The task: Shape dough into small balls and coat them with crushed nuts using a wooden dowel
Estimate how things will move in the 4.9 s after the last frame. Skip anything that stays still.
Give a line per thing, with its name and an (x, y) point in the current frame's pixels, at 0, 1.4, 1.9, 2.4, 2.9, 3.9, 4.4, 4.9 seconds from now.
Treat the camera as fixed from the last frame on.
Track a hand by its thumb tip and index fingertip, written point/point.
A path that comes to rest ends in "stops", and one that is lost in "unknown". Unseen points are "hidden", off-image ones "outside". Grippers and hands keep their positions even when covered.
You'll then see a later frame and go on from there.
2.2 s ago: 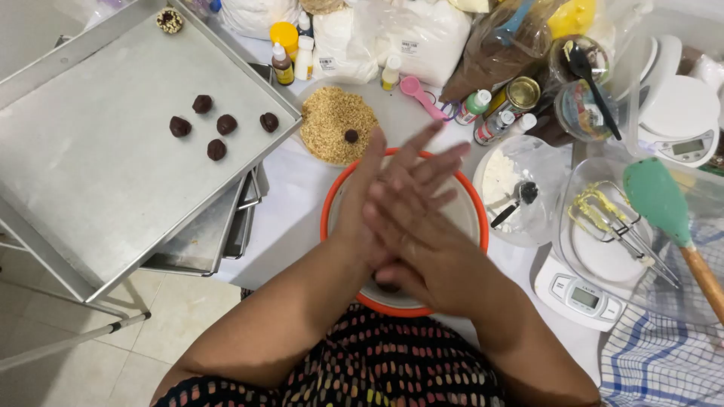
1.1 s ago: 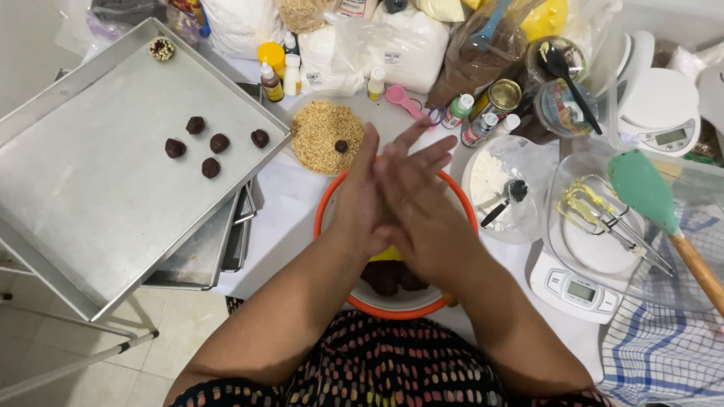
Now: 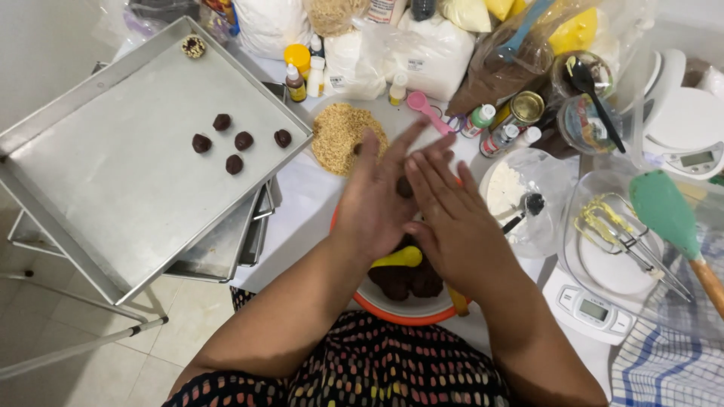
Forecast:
chocolate dough ball: (404, 187) (400, 180) (398, 181) (397, 181) (383, 195) (387, 112) (367, 118) (367, 118)
left hand: (366, 131)/(429, 119) (348, 116)/(411, 96) (358, 127)/(420, 109) (344, 123)/(407, 103) (340, 122)/(403, 103) (232, 108)/(246, 77) (283, 136)/(285, 125) (276, 139)/(278, 129)
right hand: (405, 225)/(409, 167) (411, 226)/(412, 171) (379, 279)/(367, 215) (404, 229)/(406, 173) (423, 240)/(414, 176) (397, 114)/(392, 95) (438, 163)/(430, 141) (465, 180)/(461, 160)

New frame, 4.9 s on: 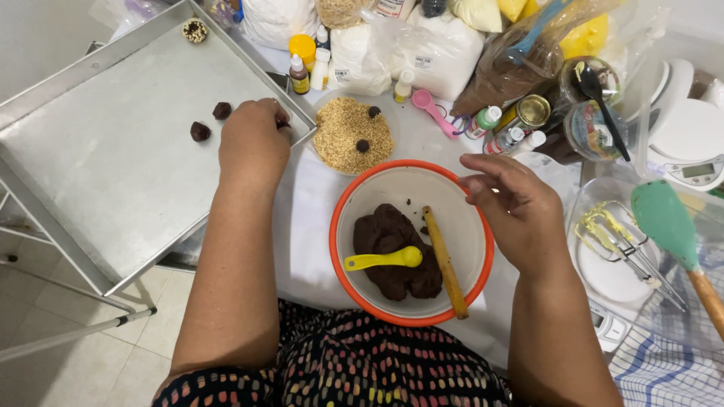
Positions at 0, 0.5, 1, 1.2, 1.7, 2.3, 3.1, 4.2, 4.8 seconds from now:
chocolate dough ball: (282, 125) (434, 182) (424, 190) (420, 193) (410, 201) (408, 197) (405, 192) (393, 202) (410, 195)
left hand: (279, 131)/(280, 120) (434, 178)/(425, 150) (398, 137)/(460, 133) (368, 124)/(433, 107) (378, 131)/(449, 124) (391, 130)/(452, 123) (367, 129)/(427, 113) (349, 127)/(405, 104) (355, 132)/(425, 112)
right hand: (472, 182)/(469, 161) (431, 199)/(437, 160) (414, 222)/(403, 184) (382, 278)/(376, 224) (410, 232)/(416, 177) (394, 251)/(393, 194) (409, 230)/(409, 176) (410, 261)/(398, 211) (411, 236)/(416, 178)

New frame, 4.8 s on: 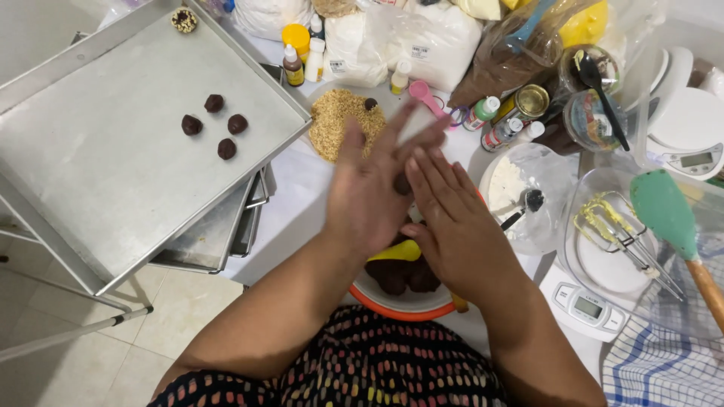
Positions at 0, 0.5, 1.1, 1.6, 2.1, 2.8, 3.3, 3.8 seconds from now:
chocolate dough ball: (403, 183) (394, 184) (382, 185) (381, 188) (380, 191) (406, 111) (365, 122) (365, 122)
left hand: (346, 120)/(417, 100) (342, 119)/(406, 95) (327, 111)/(392, 81) (360, 123)/(420, 109) (332, 117)/(406, 95) (262, 98)/(261, 65) (215, 139)/(218, 121) (218, 151)/(215, 134)
right hand: (404, 226)/(408, 167) (379, 281)/(363, 224) (401, 241)/(396, 185) (364, 260)/(355, 205) (424, 193)/(420, 138) (410, 106)/(401, 102) (412, 118)/(407, 99) (468, 151)/(460, 129)

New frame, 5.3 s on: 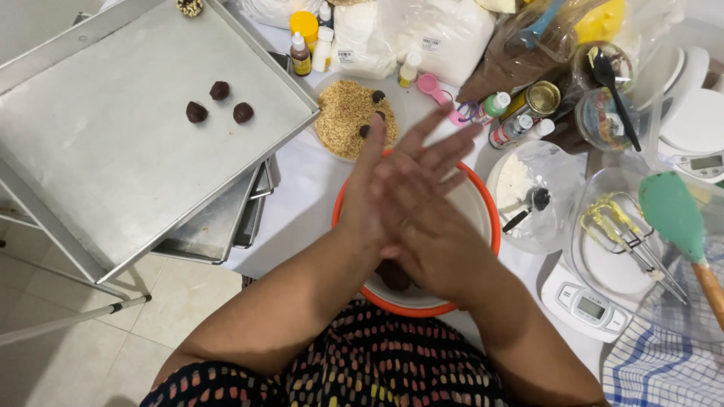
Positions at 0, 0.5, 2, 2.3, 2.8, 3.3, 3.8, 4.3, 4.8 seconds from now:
chocolate dough ball: hidden (400, 178) (376, 191) (392, 183) (398, 180) (404, 177) (404, 179) (403, 180) (377, 195)
left hand: (371, 118)/(453, 104) (338, 104)/(414, 80) (329, 107)/(398, 77) (333, 110)/(400, 82) (369, 120)/(434, 102) (343, 108)/(420, 85) (350, 113)/(419, 90) (359, 114)/(427, 94) (339, 106)/(401, 77)
right hand: (380, 247)/(374, 190) (410, 226)/(409, 168) (394, 259)/(377, 212) (409, 240)/(402, 184) (382, 252)/(374, 198) (415, 218)/(413, 166) (384, 279)/(370, 222) (402, 222)/(406, 164) (392, 273)/(377, 214)

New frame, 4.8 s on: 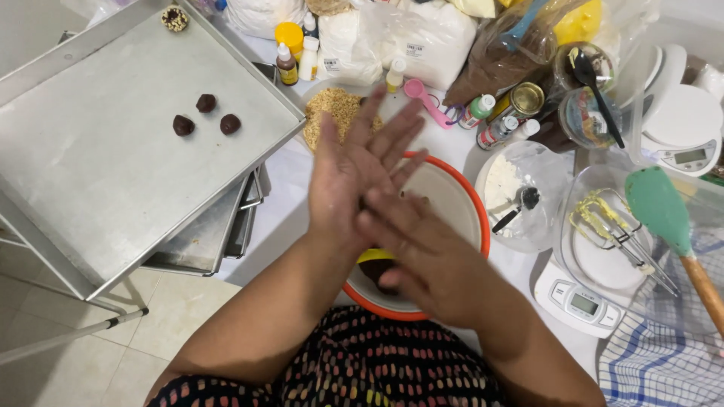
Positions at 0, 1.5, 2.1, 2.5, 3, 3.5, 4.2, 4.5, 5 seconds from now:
chocolate dough ball: (363, 202) hidden (390, 108) (368, 138) stops
chocolate dough ball: (230, 124) (230, 124) (230, 124) (230, 124) (233, 121) (286, 108) (412, 185) (402, 176) (387, 165)
left hand: (323, 116)/(384, 85) (316, 124)/(376, 92) (185, 89)/(168, 51) (190, 109)/(213, 94) (222, 139)/(234, 112) (299, 123)/(283, 77) (426, 201)/(424, 171) (408, 179)/(407, 157) (377, 154)/(397, 151)
right hand: (382, 279)/(365, 221) (373, 214)/(350, 181) (394, 116)/(384, 98) (378, 109)/(380, 107) (436, 160)/(428, 139) (426, 181)/(426, 161) (421, 195)/(427, 190) (429, 196)/(434, 185) (415, 200)/(415, 190)

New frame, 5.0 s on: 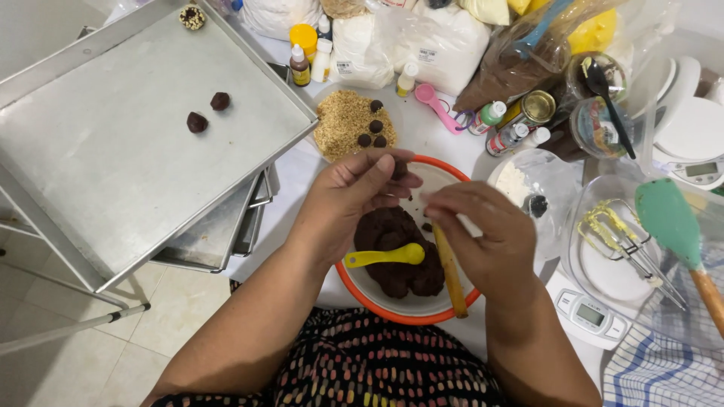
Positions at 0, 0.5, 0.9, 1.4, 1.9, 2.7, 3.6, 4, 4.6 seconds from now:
chocolate dough ball: (398, 170) (431, 203) hidden hidden hidden (413, 176) hidden hidden hidden
left hand: (389, 159)/(409, 156) (435, 185)/(443, 179) (364, 137)/(444, 133) (340, 121)/(420, 98) (387, 128)/(460, 133) (373, 98)/(437, 90) (391, 107)/(458, 103) (382, 102)/(449, 95) (394, 118)/(455, 110)
right hand: (426, 206)/(427, 196) (414, 211)/(433, 166) (398, 216)/(387, 175) (383, 290)/(361, 237) (402, 234)/(399, 174) (410, 225)/(416, 169) (391, 244)/(390, 180) (397, 226)/(402, 166) (382, 256)/(383, 193)

